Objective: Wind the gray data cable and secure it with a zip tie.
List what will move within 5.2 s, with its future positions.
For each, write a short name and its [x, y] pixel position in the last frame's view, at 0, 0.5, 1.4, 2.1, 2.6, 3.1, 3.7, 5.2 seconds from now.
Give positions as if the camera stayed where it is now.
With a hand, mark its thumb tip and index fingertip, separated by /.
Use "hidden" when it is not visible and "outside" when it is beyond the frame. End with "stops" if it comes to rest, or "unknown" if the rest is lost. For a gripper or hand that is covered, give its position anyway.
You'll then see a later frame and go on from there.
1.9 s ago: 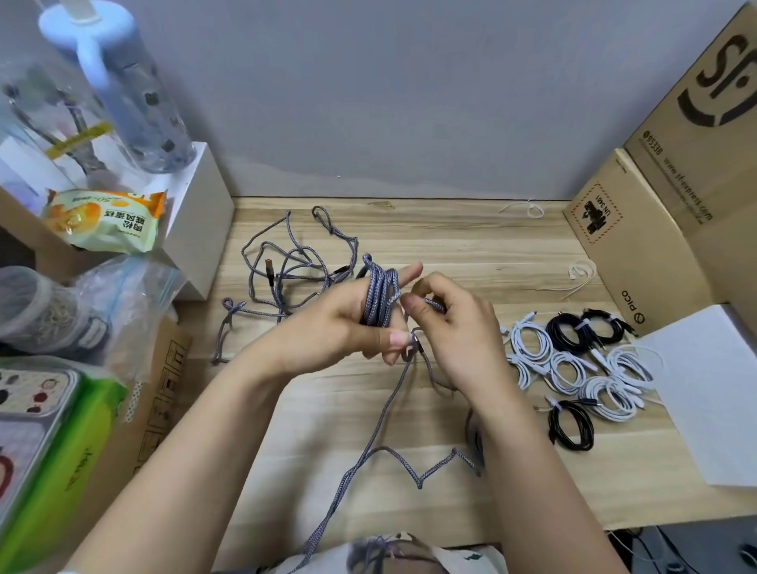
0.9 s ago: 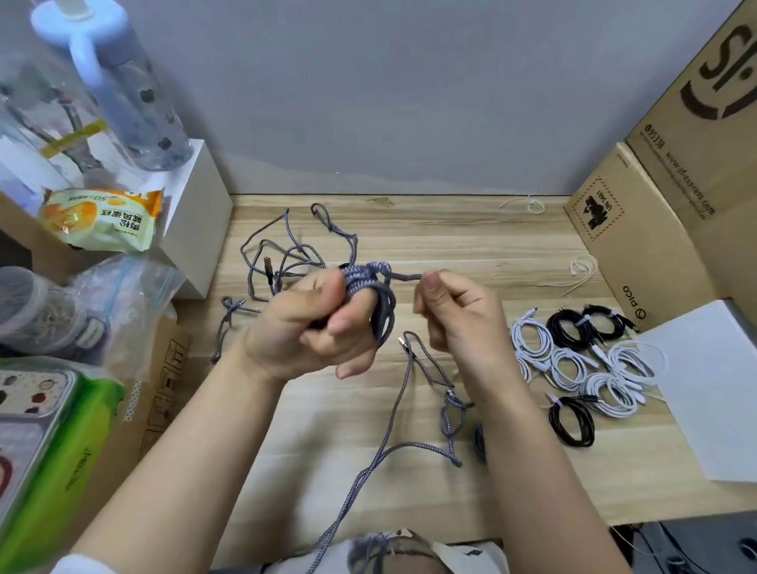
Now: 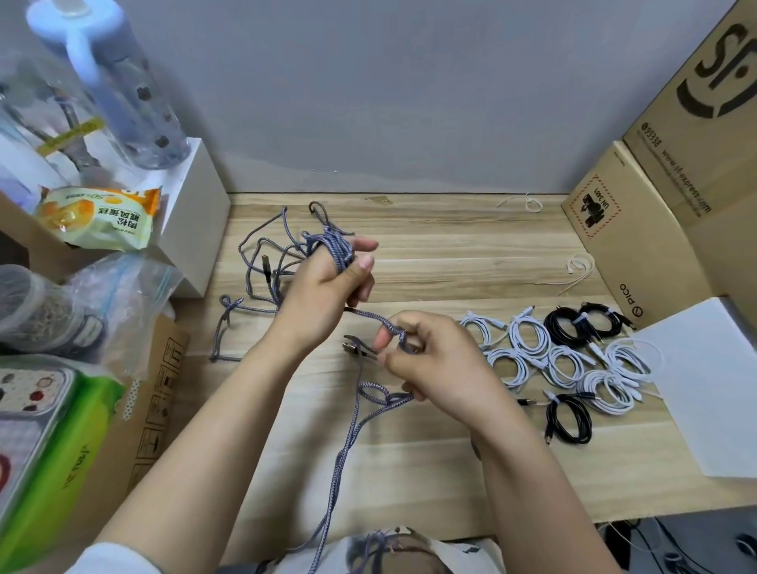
gray braided data cable: [335, 249] [371, 336] [348, 274] [365, 303] [367, 303] [391, 286] [330, 248] [366, 265]
left hand: [367, 256]/[372, 247] [398, 362]/[375, 381] [345, 233]/[354, 281] [411, 346]/[392, 341] [394, 307]/[369, 347] [376, 233]/[384, 264] [330, 215]/[349, 215] [405, 308]/[402, 292]
right hand: [380, 353]/[380, 353] [396, 334]/[426, 297] [403, 327]/[418, 301] [407, 304]/[402, 330] [472, 271]/[463, 297] [456, 280]/[439, 299] [384, 328]/[358, 333] [390, 306]/[382, 325]

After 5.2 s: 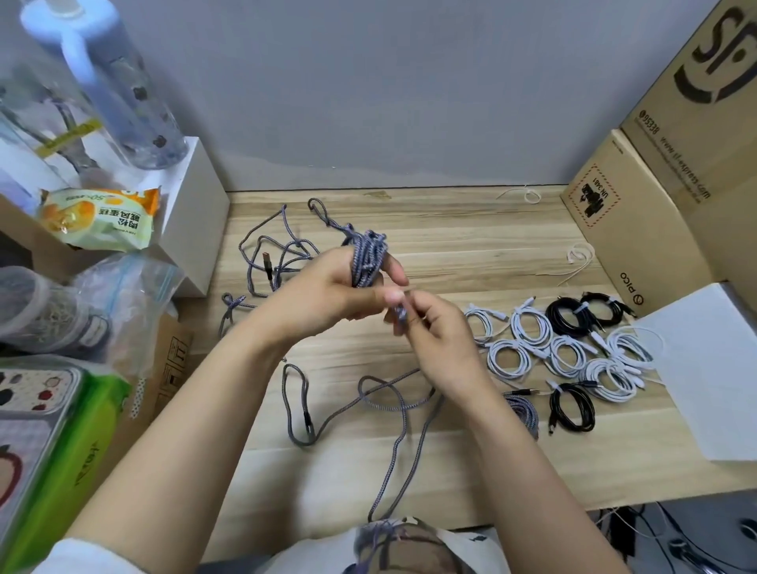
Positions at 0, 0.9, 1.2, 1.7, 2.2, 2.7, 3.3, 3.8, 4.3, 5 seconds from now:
gray braided data cable: [368, 258] [382, 279] [380, 316] [369, 264] [357, 244] [374, 313] [385, 266] [349, 245] [381, 315] [365, 251]
left hand: [407, 300]/[404, 284] [428, 318]/[385, 316] [400, 334]/[377, 368] [351, 181]/[371, 204] [393, 259]/[383, 275] [391, 335]/[356, 360] [373, 184]/[391, 193] [385, 257]/[378, 268] [404, 315]/[383, 365] [303, 170]/[351, 189]
right hand: [392, 298]/[385, 318] [414, 287]/[438, 311] [422, 255]/[432, 274] [369, 314]/[373, 342] [371, 311]/[389, 340] [402, 283]/[418, 287] [386, 294]/[376, 319] [381, 318]/[395, 347] [456, 287]/[445, 307] [393, 303]/[396, 342]

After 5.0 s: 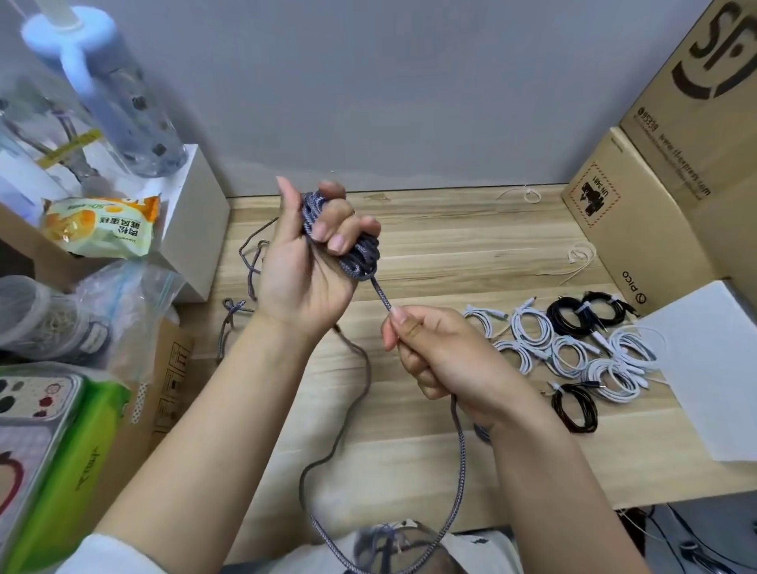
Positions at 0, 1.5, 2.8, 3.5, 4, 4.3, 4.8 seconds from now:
gray braided data cable: [358, 254] [339, 226] [356, 275] [363, 280] [367, 322] [351, 291] [359, 285]
left hand: [296, 175]/[342, 194] [350, 189]/[386, 215] [347, 235]/[382, 316] [368, 220]/[396, 243] [380, 269]/[404, 343] [361, 245]/[389, 290] [341, 235]/[399, 253]
right hand: [388, 305]/[390, 345] [401, 287]/[399, 327] [434, 271]/[429, 303] [364, 330]/[403, 359] [405, 293]/[428, 300] [410, 284]/[425, 299] [387, 327]/[373, 312]

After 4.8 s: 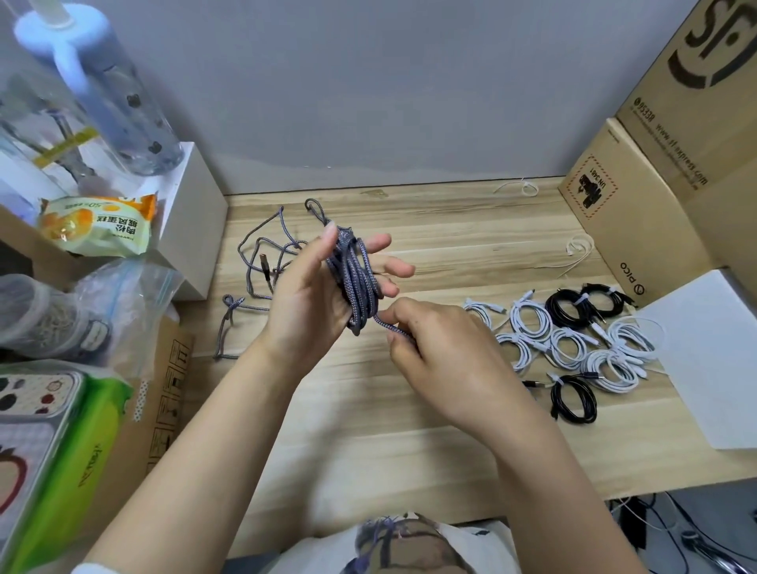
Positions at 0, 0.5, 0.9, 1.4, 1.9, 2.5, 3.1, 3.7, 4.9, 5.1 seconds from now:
gray braided data cable: [356, 278] [403, 303] [436, 310] [458, 231] [494, 230] [489, 225] [470, 235] [463, 238] [428, 248] [403, 265]
translucent white zip tie: [577, 246] [577, 246] [577, 246] [577, 246] [577, 246] [577, 246] [549, 249] [520, 254] [401, 253] [411, 261]
left hand: [337, 228]/[396, 246] [450, 363]/[417, 355] [477, 378]/[451, 371] [524, 242]/[476, 276] [485, 197]/[515, 242] [478, 196]/[494, 213] [457, 205]/[470, 222] [455, 215]/[471, 237] [441, 258]/[417, 279] [454, 282]/[448, 282]
right hand: [385, 319]/[371, 305] [385, 330]/[439, 293] [408, 313]/[383, 282] [477, 203]/[471, 256] [506, 183]/[500, 224] [548, 186]/[535, 200] [562, 250]/[555, 239] [487, 238]/[498, 233] [447, 273]/[453, 290] [429, 265]/[425, 263]

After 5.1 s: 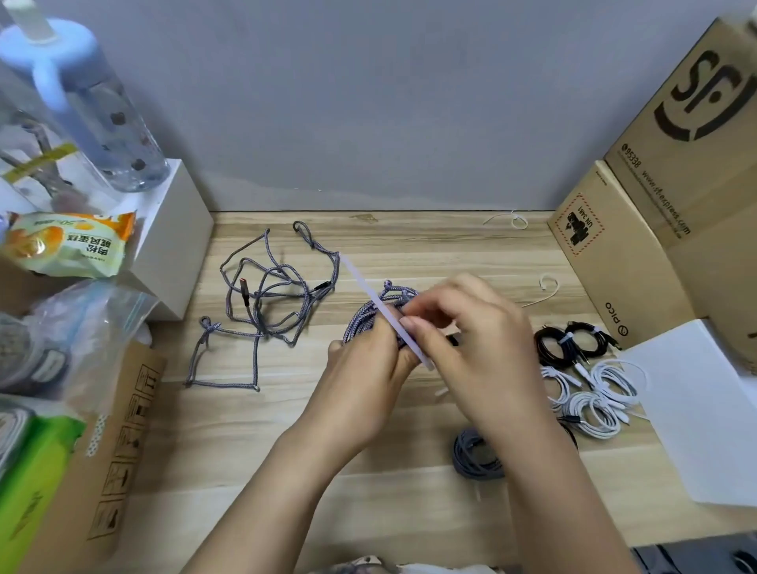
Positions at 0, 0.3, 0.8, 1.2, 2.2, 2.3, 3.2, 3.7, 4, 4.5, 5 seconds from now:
gray braided data cable: [381, 310] [367, 325] [364, 329] [384, 318] [369, 318] [369, 319] [396, 369] [403, 346] [402, 346] [402, 344] [408, 346]
translucent white zip tie: [387, 314] [370, 331] [373, 327] [369, 335] [420, 307] [414, 313] [426, 348] [403, 341] stops
left hand: [432, 332]/[427, 329] [417, 342]/[409, 365] [404, 339]/[393, 350] [392, 335]/[388, 351] [388, 338]/[389, 325] [391, 339]/[391, 323] [405, 327]/[414, 366] [390, 302]/[407, 355] [391, 308]/[403, 357] [392, 304]/[412, 352] [398, 308]/[405, 358]
right hand: [407, 315]/[402, 312] [384, 339]/[379, 325] [395, 336]/[398, 344] [382, 341]/[375, 346] [390, 343]/[399, 329] [388, 341]/[394, 329] [391, 337]/[390, 318] [419, 335]/[425, 371] [421, 336]/[428, 374] stops

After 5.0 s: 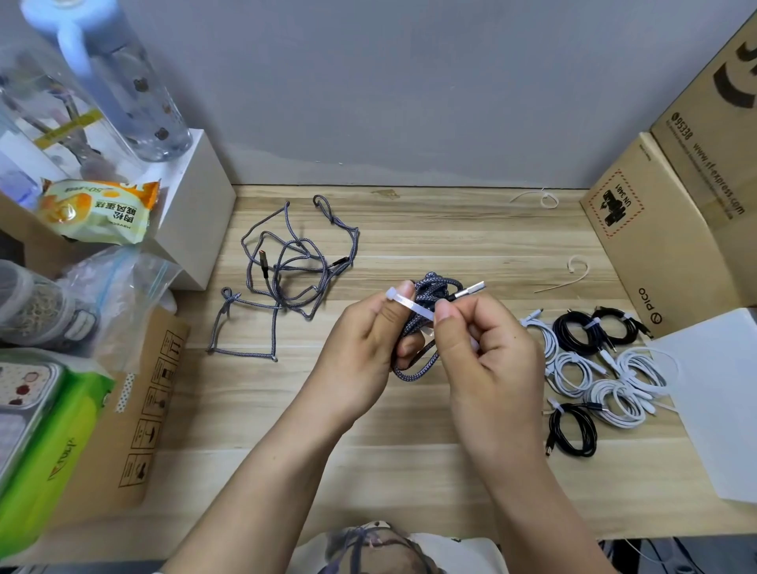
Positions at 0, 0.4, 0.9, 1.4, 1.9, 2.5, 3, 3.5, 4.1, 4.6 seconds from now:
gray braided data cable: [422, 320] [412, 301] [411, 303] [397, 304] [418, 308] [419, 325] [409, 337] [404, 334] [400, 323] [411, 331]
translucent white zip tie: [419, 309] [404, 304] [403, 328] [402, 354] [414, 333] [436, 367] [409, 345] [389, 332] [426, 338] [476, 358]
left hand: [414, 280]/[419, 332] [427, 314]/[422, 338] [411, 337]/[428, 346] [388, 267]/[384, 319] [425, 311]/[406, 338] [432, 330]/[414, 355] [443, 341]/[427, 348] [410, 326]/[400, 337] [417, 303]/[421, 323] [427, 332]/[424, 337]
right hand: [434, 306]/[443, 350] [415, 308]/[420, 325] [387, 316]/[375, 320] [416, 331]/[398, 370] [421, 337]/[414, 366] [439, 318]/[425, 374] [425, 318]/[419, 392] [395, 342]/[400, 393] [432, 345]/[417, 380] [475, 310]/[467, 341]

